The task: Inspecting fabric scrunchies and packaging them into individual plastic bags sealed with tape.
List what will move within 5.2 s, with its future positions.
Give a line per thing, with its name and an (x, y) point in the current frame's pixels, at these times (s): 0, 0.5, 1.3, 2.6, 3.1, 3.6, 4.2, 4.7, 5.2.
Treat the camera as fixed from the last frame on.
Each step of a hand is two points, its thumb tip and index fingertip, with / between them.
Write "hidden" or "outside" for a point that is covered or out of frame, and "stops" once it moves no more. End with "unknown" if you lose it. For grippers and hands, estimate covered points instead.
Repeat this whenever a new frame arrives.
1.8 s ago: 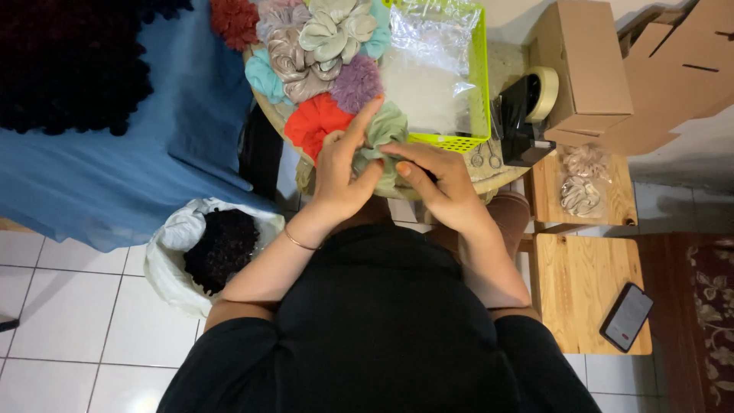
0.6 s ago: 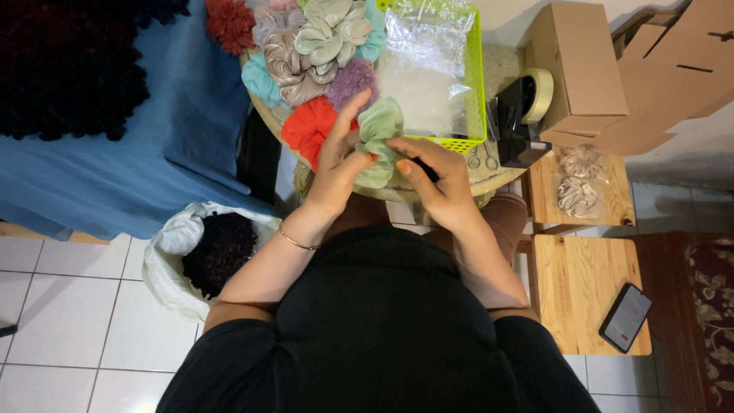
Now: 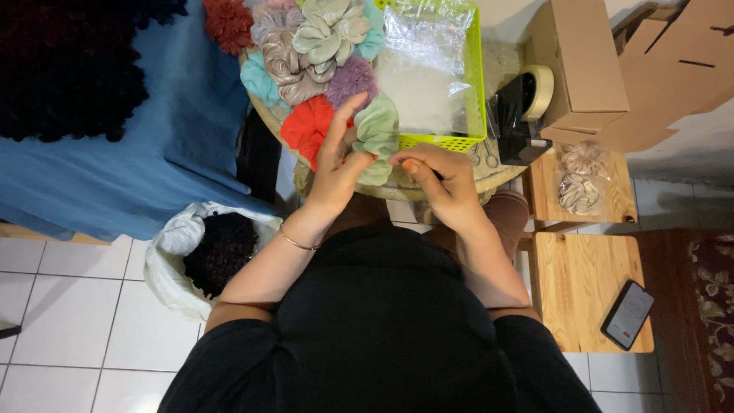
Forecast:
sage green scrunchie: (376, 137) (382, 139) (383, 146) (390, 146) stops
left hand: (367, 149)/(359, 94) (373, 142)/(365, 90) (378, 159)/(373, 95) (381, 166)/(387, 98) (379, 166)/(384, 100) (383, 159)/(384, 97) (381, 160)/(373, 94) (386, 147)/(372, 88) (382, 149)/(374, 93)
right hand: (408, 158)/(391, 155) (400, 161)/(381, 155) (400, 160)/(391, 149) (406, 156)/(395, 146) (408, 162)/(402, 142) (411, 167)/(396, 157) (406, 169)/(392, 153) (409, 168)/(394, 155) (417, 161)/(403, 141)

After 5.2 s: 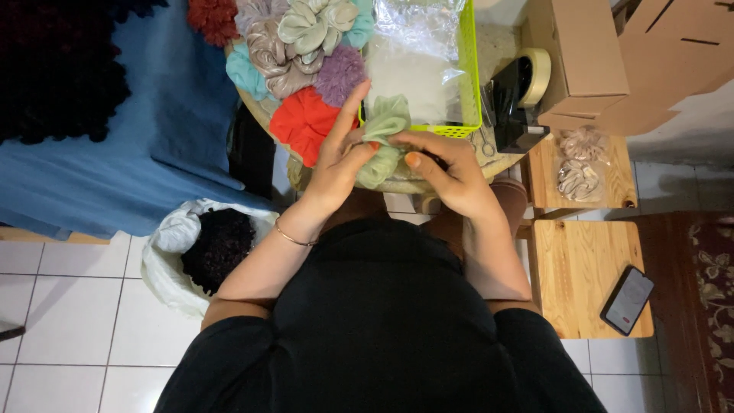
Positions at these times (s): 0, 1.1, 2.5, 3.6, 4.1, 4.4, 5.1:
sage green scrunchie: (383, 139) (385, 132) (381, 132) (384, 130) (374, 124) (378, 133) (361, 130)
black thread snips: (432, 158) (428, 167) (431, 167) (428, 170) (442, 162) (454, 158) (440, 162)
left hand: (373, 141)/(362, 82) (378, 159)/(366, 87) (379, 152)/(364, 83) (373, 151)/(371, 98) (376, 156)/(391, 119) (368, 152)/(361, 101) (355, 149)/(332, 95)
right hand: (408, 153)/(394, 133) (402, 157)/(385, 143) (405, 156)/(387, 144) (403, 161)/(384, 150) (415, 150)/(403, 136) (432, 149)/(418, 135) (414, 149)/(402, 129)

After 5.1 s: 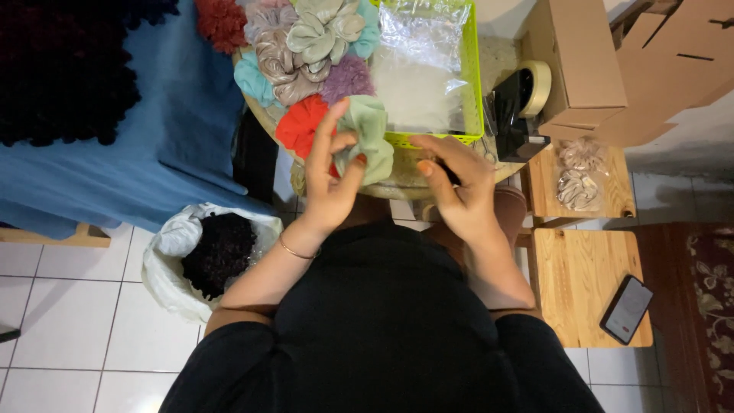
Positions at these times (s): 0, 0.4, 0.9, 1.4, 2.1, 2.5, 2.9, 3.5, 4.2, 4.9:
sage green scrunchie: (367, 138) (383, 139) (371, 136) (367, 126) (374, 135) (381, 137) (387, 137) (388, 136) (388, 143) (391, 142)
black thread snips: (445, 170) (420, 188) (448, 174) (440, 176) (429, 179) (414, 192) (433, 185) (428, 187) (434, 177) (433, 185)
left hand: (360, 156)/(340, 103) (360, 159)/(358, 98) (364, 162)/(352, 111) (367, 156)/(367, 112) (373, 160)/(349, 106) (362, 160)/(361, 97) (376, 165)/(361, 106) (373, 153)/(363, 100) (384, 164)/(372, 108) (373, 153)/(365, 106)
right hand: (420, 157)/(408, 137) (396, 178)/(381, 164) (422, 161)/(414, 155) (436, 171)/(411, 139) (404, 179)/(398, 156) (394, 195)/(384, 174) (412, 179)/(389, 151) (407, 178)/(389, 163) (414, 168)/(396, 147) (411, 173)/(391, 157)

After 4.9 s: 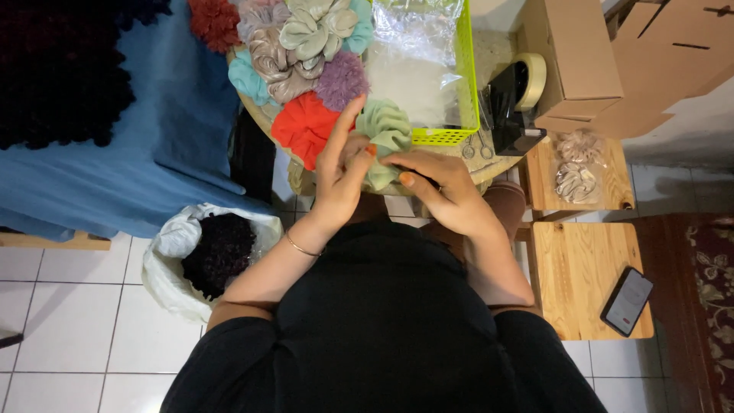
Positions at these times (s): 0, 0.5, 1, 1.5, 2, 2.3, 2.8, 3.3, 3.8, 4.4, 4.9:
black thread snips: (427, 180) (437, 174) (427, 179) (441, 176) (436, 174) (436, 176) (421, 176) (435, 172) (429, 171) (437, 170) (438, 166)
left hand: (367, 150)/(357, 103) (374, 161)/(358, 103) (378, 159)/(363, 104) (384, 165)/(372, 134) (383, 166)/(387, 153) (380, 164)/(376, 166) (378, 155)/(360, 113) (379, 154)/(365, 120) (383, 165)/(370, 113) (381, 155)/(372, 104) (380, 162)/(375, 106)
right hand: (405, 169)/(384, 154) (415, 168)/(401, 145) (405, 170)/(387, 150) (414, 167)/(401, 155) (416, 163)/(398, 147) (410, 166)/(399, 156) (400, 169)/(384, 146) (412, 159)/(395, 148) (407, 165)/(394, 144) (411, 160)/(399, 147) (415, 158)/(402, 140)

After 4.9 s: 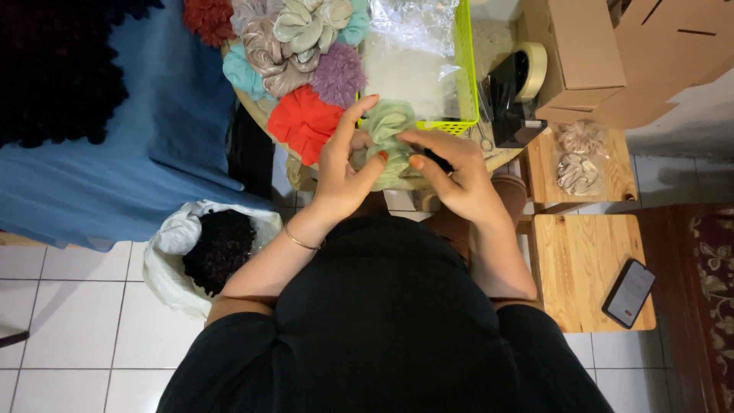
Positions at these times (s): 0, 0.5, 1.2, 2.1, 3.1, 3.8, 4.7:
sage green scrunchie: (388, 139) (387, 139) (386, 137) (394, 138) (418, 139) (407, 116) (404, 114)
black thread snips: (436, 159) (429, 168) (442, 152) (428, 173) (455, 170) (447, 152) (466, 145)
left hand: (377, 156)/(371, 99) (378, 152)/(376, 96) (379, 153)/(371, 96) (390, 155)/(381, 93) (406, 138)/(405, 87) (412, 136)/(401, 77) (406, 143)/(395, 78)
right hand: (412, 152)/(398, 133) (404, 163)/(393, 146) (414, 149)/(411, 122) (404, 169)/(391, 151) (431, 166)/(419, 149) (425, 148)/(413, 130) (443, 139)/(435, 109)

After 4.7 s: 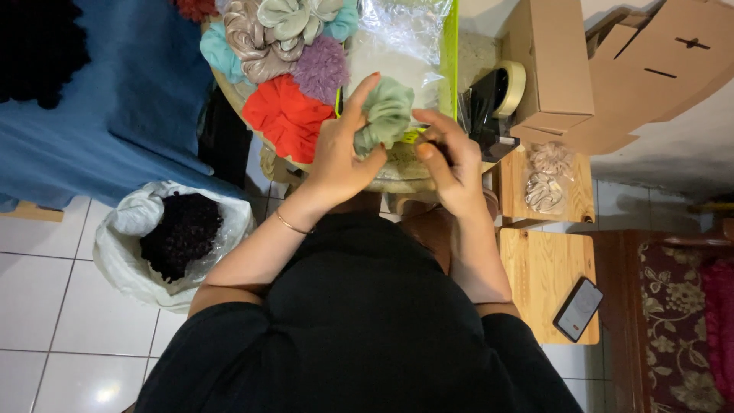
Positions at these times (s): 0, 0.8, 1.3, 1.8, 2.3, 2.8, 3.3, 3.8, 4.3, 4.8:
sage green scrunchie: (384, 115) (385, 123) (386, 131) (386, 131) (388, 128) (390, 128) (391, 130) (391, 134) (393, 129) (394, 137)
black thread snips: (442, 153) (433, 153) (434, 159) (430, 162) (430, 166) (433, 165) (428, 167) (435, 164) (430, 162) (447, 164)
left hand: (384, 144)/(378, 77) (383, 145)/(384, 84) (366, 154)/(379, 88) (370, 153)/(381, 87) (381, 153)/(381, 84) (379, 153)/(380, 84) (378, 138)/(370, 84) (377, 150)/(377, 85) (383, 145)/(381, 87) (383, 142)/(377, 89)
right hand: (420, 144)/(415, 114) (407, 140)/(394, 133) (403, 147)/(393, 138) (402, 155)/(397, 130) (403, 157)/(391, 143) (408, 153)/(397, 137) (403, 156)/(393, 137) (404, 152)/(396, 139) (405, 152)/(397, 136) (420, 150)/(407, 146)

